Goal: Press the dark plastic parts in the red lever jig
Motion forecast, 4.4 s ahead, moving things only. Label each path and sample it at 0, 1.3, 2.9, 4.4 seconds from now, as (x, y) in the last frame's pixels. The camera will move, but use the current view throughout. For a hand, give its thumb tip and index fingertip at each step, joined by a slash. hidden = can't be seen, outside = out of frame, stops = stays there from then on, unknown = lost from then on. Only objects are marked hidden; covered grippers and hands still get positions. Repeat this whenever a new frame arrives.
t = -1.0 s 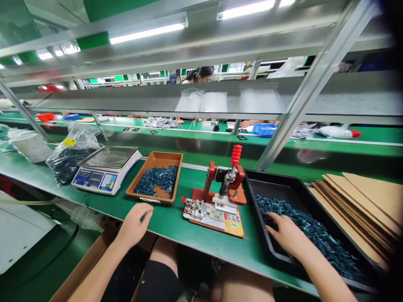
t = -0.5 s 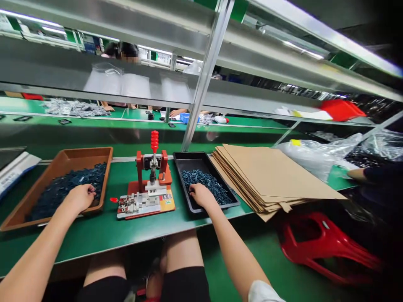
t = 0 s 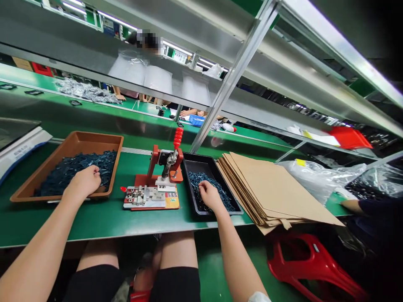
metal jig slide with small red toggle: (133, 196) (133, 196) (133, 196) (152, 192)
left hand: (98, 175)/(98, 173) (144, 193)/(145, 193) unknown
right hand: (201, 186)/(197, 186) (175, 199)/(172, 197) (170, 193)/(168, 193) (166, 194)/(162, 191)

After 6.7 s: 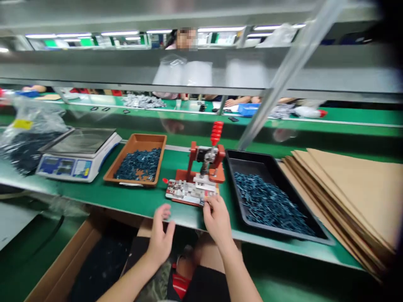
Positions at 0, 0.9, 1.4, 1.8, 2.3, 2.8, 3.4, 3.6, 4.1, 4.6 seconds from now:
small dark plastic piece: hidden (136, 181) (148, 174) (146, 173) (144, 168) (158, 173) (179, 179) (189, 181) (189, 187) hidden
thin dark plastic pin: hidden hidden hidden (256, 193) (241, 193) (208, 196) (216, 193) (213, 194) (213, 193) (210, 191)
left hand: (170, 216)/(166, 203) (141, 181)/(142, 182) (147, 179)/(146, 178) (147, 173)/(145, 176) (145, 167)/(146, 173) (138, 162)/(140, 163) (177, 178)/(180, 177) (188, 184)/(192, 181) (193, 189)/(194, 189) (193, 187)/(194, 189)
right hand: (201, 204)/(196, 202) (242, 198)/(238, 193) (246, 194)/(243, 195) (254, 192)/(254, 194) (236, 189)/(240, 192) (212, 196)/(209, 198) (217, 193)/(214, 196) (217, 194)/(212, 194) (216, 193)/(213, 194) (211, 193)/(208, 188)

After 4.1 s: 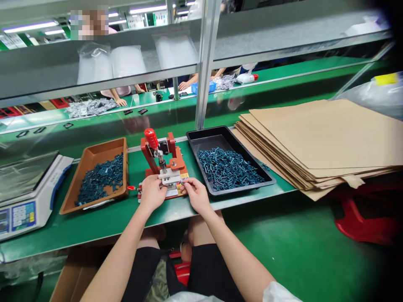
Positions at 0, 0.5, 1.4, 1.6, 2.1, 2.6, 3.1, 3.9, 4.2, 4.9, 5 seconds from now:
red press lever handle: (151, 138) (151, 138) (151, 138) (151, 138) (151, 138) (151, 138) (151, 138) (152, 154) (147, 133) (150, 125) (150, 125)
metal jig slide with small red toggle: (140, 191) (140, 191) (140, 191) (140, 191) (140, 191) (140, 191) (156, 186) (157, 190) (157, 191) (154, 189) (147, 191)
left hand: (165, 186)/(166, 185) (164, 184)/(167, 185) (168, 188)/(167, 184) (168, 188)/(167, 184) (168, 188)/(167, 184) (141, 177)/(134, 169) (157, 181)/(152, 166) (172, 164)/(162, 143) (157, 130)/(160, 121) (147, 179)/(151, 178) (136, 178)/(145, 176)
right hand: (183, 182)/(183, 183) (179, 184)/(177, 180) (171, 184)/(166, 182) (172, 183)/(166, 181) (171, 183)/(165, 182) (172, 183)/(166, 182) (176, 182)/(170, 177) (175, 183)/(169, 179) (176, 182)/(171, 181) (172, 184)/(167, 180) (170, 184)/(165, 178)

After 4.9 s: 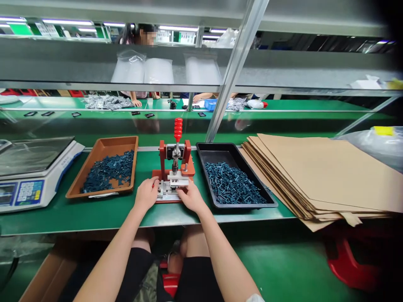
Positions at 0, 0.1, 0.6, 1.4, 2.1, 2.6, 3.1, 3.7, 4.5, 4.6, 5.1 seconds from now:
metal jig slide with small red toggle: (159, 190) (152, 191) (149, 189) stops
small dark plastic piece: hidden hidden hidden hidden (125, 179) (122, 172) (115, 164) (163, 179) hidden hidden hidden
thin dark plastic pin: hidden hidden hidden hidden (220, 179) (184, 192) (191, 188) stops
left hand: (154, 179)/(157, 179) (146, 175)/(153, 176) (150, 240)/(151, 227) (111, 190)/(111, 191) (127, 177)/(121, 178) (122, 172)/(124, 173) (114, 163)/(115, 161) (165, 182)/(168, 182) (173, 186)/(174, 186) (173, 185)/(173, 184) (174, 187)/(172, 182)
right hand: (178, 188)/(173, 183) (176, 188)/(172, 181) (166, 222)/(161, 223) (214, 188)/(211, 187) (221, 180)/(218, 180) (185, 194)/(182, 192) (193, 189)/(189, 188) (191, 188)/(187, 186) stops

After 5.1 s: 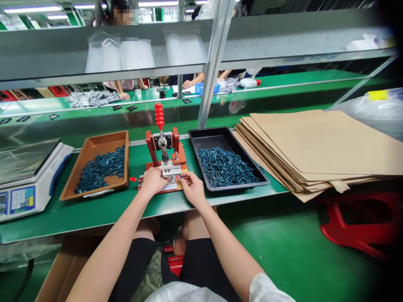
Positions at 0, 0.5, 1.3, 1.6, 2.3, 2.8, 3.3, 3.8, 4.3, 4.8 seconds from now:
left hand: (169, 178)/(167, 174) (170, 186)/(169, 181) (170, 185)/(168, 181) (170, 185)/(167, 180) (163, 178)/(166, 178) (164, 178)/(166, 178) (167, 185)/(166, 179) (169, 186)/(169, 182) (167, 184)/(167, 181) (138, 170)/(136, 162)
right hand: (182, 179)/(180, 176) (176, 178)/(173, 176) (186, 176)/(185, 172) (186, 169)/(185, 171) (174, 177)/(172, 180) (182, 176)/(178, 171) (173, 177)/(169, 175) (175, 179)/(171, 178) (172, 178)/(167, 177) (173, 178)/(166, 176)

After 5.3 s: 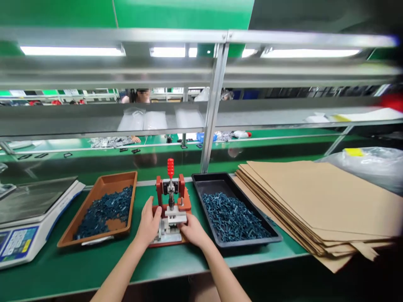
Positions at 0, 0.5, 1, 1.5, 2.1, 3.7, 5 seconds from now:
red press lever handle: (171, 168) (173, 191) (172, 195) (170, 168) stops
metal jig slide with small red toggle: hidden hidden hidden (157, 234) (152, 229) stops
right hand: (179, 223)/(173, 218) (180, 225)/(172, 219) (182, 225)/(171, 217) (181, 224)/(172, 217) (175, 226)/(170, 218) (219, 218)/(212, 216) (215, 192)/(219, 197)

